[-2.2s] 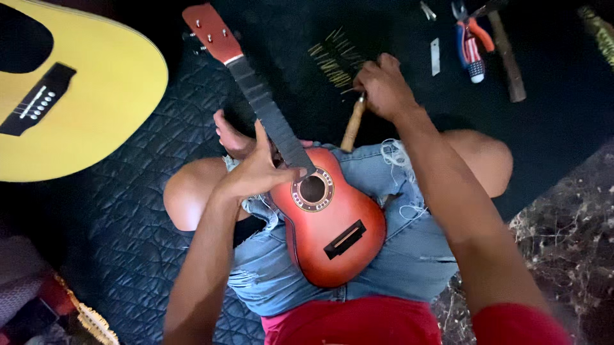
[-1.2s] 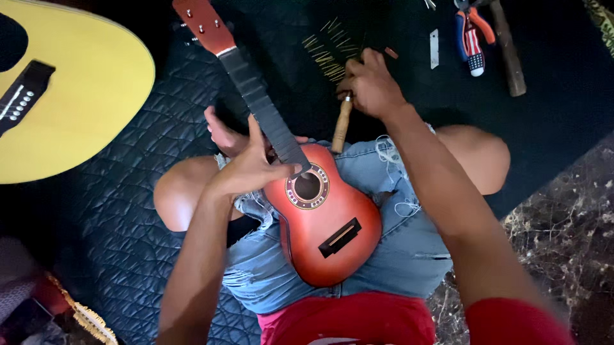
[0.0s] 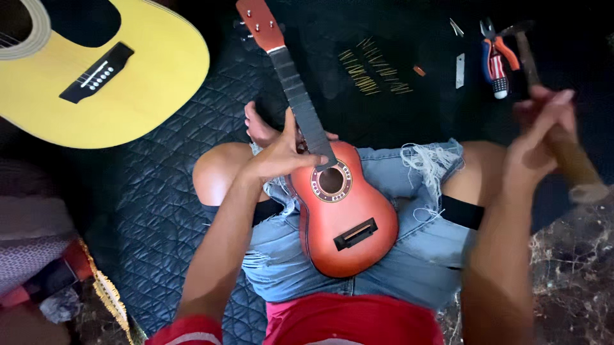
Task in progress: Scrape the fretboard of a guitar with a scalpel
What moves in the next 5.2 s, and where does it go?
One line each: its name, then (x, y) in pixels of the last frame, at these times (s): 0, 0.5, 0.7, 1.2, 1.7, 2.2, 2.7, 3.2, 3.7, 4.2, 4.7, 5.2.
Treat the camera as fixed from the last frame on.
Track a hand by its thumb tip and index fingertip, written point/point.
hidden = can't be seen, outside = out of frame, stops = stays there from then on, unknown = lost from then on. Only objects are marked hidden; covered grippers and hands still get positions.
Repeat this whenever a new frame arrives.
small red guitar: (323, 158) (321, 159) (322, 161) (331, 174) (342, 185) (347, 191) (338, 188) (335, 182) (324, 182) (321, 176) (325, 173) (333, 178)
wooden-handled chisel: (560, 144) (465, 136) (464, 137) (471, 137) (469, 135) (450, 135) (438, 133) (439, 125) (442, 122) (446, 110) (441, 122) (441, 122)
left hand: (324, 159)/(314, 108) (329, 153)/(311, 101) (335, 153)/(306, 96) (316, 129)/(308, 88) (327, 135)/(334, 96) (342, 150)/(350, 110) (336, 150)/(344, 117) (328, 146)/(326, 108) (308, 124)/(308, 97) (303, 116)/(303, 96) (309, 118)/(313, 101) (324, 127)/(328, 99)
right hand: (564, 97)/(533, 91) (453, 102)/(441, 106) (443, 105)/(437, 105) (436, 109)/(435, 109) (436, 106)/(432, 108) (425, 110)/(427, 109) (420, 113)/(426, 109) (422, 117)/(425, 111) (437, 127)/(437, 124) (435, 119)/(441, 116) (467, 86)/(468, 80) (458, 81)/(468, 68)

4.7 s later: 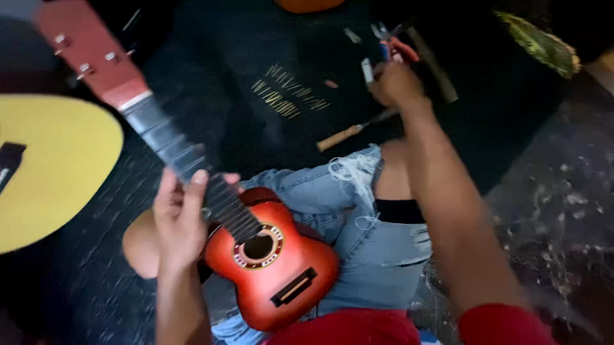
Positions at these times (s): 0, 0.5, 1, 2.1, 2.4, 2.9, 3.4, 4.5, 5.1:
small red guitar: (239, 222) (243, 228) (241, 242) (254, 252) (251, 253) (254, 253) (258, 255) stops
silver utility knife blade: (367, 73) (360, 72) (348, 72) (281, 131) (273, 125) (267, 140) (272, 130) (275, 134) (274, 141)
left hand: (204, 175)/(206, 156) (218, 182)/(215, 154) (232, 193)/(229, 160) (278, 201)/(294, 177) (278, 206)/(289, 178) (280, 206)/(292, 174) (286, 208)/(298, 170) (289, 212)/(299, 176) (284, 206)/(296, 171)
right hand: (372, 86)/(373, 79) (367, 81)/(373, 66) (351, 91)/(356, 81) (300, 146)/(297, 123) (294, 134)/(287, 118) (290, 148)/(278, 132) (293, 136)/(285, 122) (297, 138)/(288, 126) (295, 142)/(286, 132)

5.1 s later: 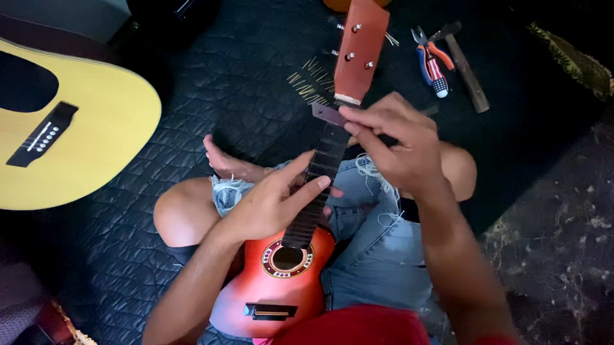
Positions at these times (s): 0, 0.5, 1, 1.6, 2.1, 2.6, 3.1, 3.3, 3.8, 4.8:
silver utility knife blade: (332, 116) (331, 108) (345, 108) (337, 112) (333, 115) (354, 103) (340, 104) (339, 104) (333, 109) (329, 114)
right hand: (347, 122)/(343, 110) (348, 119)/(343, 105) (366, 111)/(365, 108) (360, 123)/(343, 119) (356, 125)/(341, 125) (379, 115)/(370, 106) (360, 117)/(354, 104) (360, 116)/(352, 101) (360, 118)/(345, 103) (354, 120)/(342, 111)

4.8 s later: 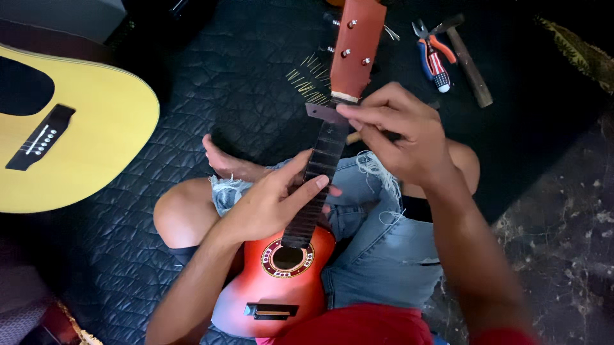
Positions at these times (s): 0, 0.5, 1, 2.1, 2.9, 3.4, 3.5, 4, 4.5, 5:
small red guitar: (300, 227) (301, 226) (300, 226) (300, 226) (301, 226) (299, 224) (298, 224) (295, 221) (290, 214) (288, 215)
silver utility knife blade: (327, 114) (328, 114) (327, 117) (327, 133) (328, 129) (327, 126) (327, 124) (320, 124) (311, 116) (306, 115)
left hand: (326, 181)/(337, 155) (327, 183)/(339, 154) (324, 185)/(338, 160) (327, 181)/(340, 156) (330, 181)/(339, 157) (332, 178)/(340, 154) (332, 177)/(337, 151) (328, 175)/(331, 152) (316, 169)/(324, 145) (307, 173)/(315, 151)
right hand: (353, 120)/(340, 111) (355, 121)/(341, 110) (361, 128)/(352, 115) (348, 145)/(334, 141) (353, 141)/(336, 137) (352, 141)/(334, 132) (353, 140)/(333, 128) (344, 141)/(325, 132) (331, 130)/(315, 124) (323, 131)/(307, 122)

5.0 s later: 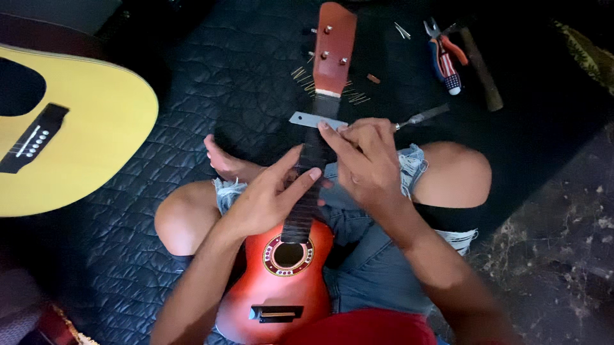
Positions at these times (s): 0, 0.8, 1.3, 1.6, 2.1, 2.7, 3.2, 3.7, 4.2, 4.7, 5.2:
small red guitar: (297, 225) (300, 231) (302, 237) (304, 241) (305, 242) (305, 242) (304, 240) (306, 241) (304, 240) (301, 236) (295, 230)
silver utility knife blade: (318, 122) (322, 127) (326, 130) (335, 127) (331, 122) (335, 116) (332, 116) (324, 127) (325, 134) (322, 131) (346, 122)
left hand: (318, 182)/(326, 158) (326, 185)/(338, 154) (335, 190)/(342, 159) (334, 194)/(343, 164) (332, 191)/(343, 164) (334, 196)/(345, 166) (331, 192)/(342, 165) (333, 194)/(346, 162) (335, 191)/(346, 162) (332, 190)/(337, 162) (323, 183)/(333, 156)
right hand: (336, 138)/(319, 129) (342, 141)/(323, 133) (351, 144)/(331, 139) (368, 135)/(355, 125) (361, 126)/(349, 119) (364, 118)/(348, 107) (359, 120)/(348, 110) (359, 137)/(345, 125) (353, 146)/(335, 142) (346, 144)/(329, 139) (369, 133)/(363, 120)

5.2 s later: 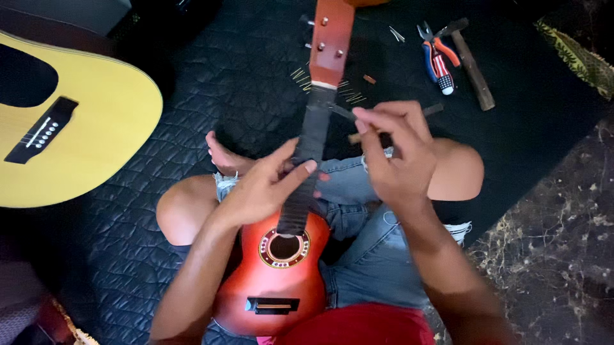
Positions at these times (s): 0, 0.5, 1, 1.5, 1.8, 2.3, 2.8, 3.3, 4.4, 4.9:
small red guitar: (294, 217) (290, 203) (291, 205) (288, 202) (288, 203) (290, 204) stops
silver utility knife blade: (342, 111) (309, 103) (301, 111) (299, 111) (298, 112) (298, 112) (294, 118) (299, 126) stops
left hand: (321, 170)/(330, 147) (316, 137)/(313, 155) (307, 140)/(303, 155) (313, 138)/(308, 155) (311, 140)/(309, 156) (311, 140)/(310, 157) (304, 143)/(308, 153) (308, 144)/(308, 153) (307, 145)/(308, 155) (306, 145)/(298, 159)
right hand: (363, 122)/(357, 109) (328, 112)/(318, 98) (321, 113)/(307, 101) (319, 113)/(304, 101) (318, 114)/(304, 104) (319, 113)/(304, 102) (319, 123)/(306, 112) (319, 139)/(303, 130) stops

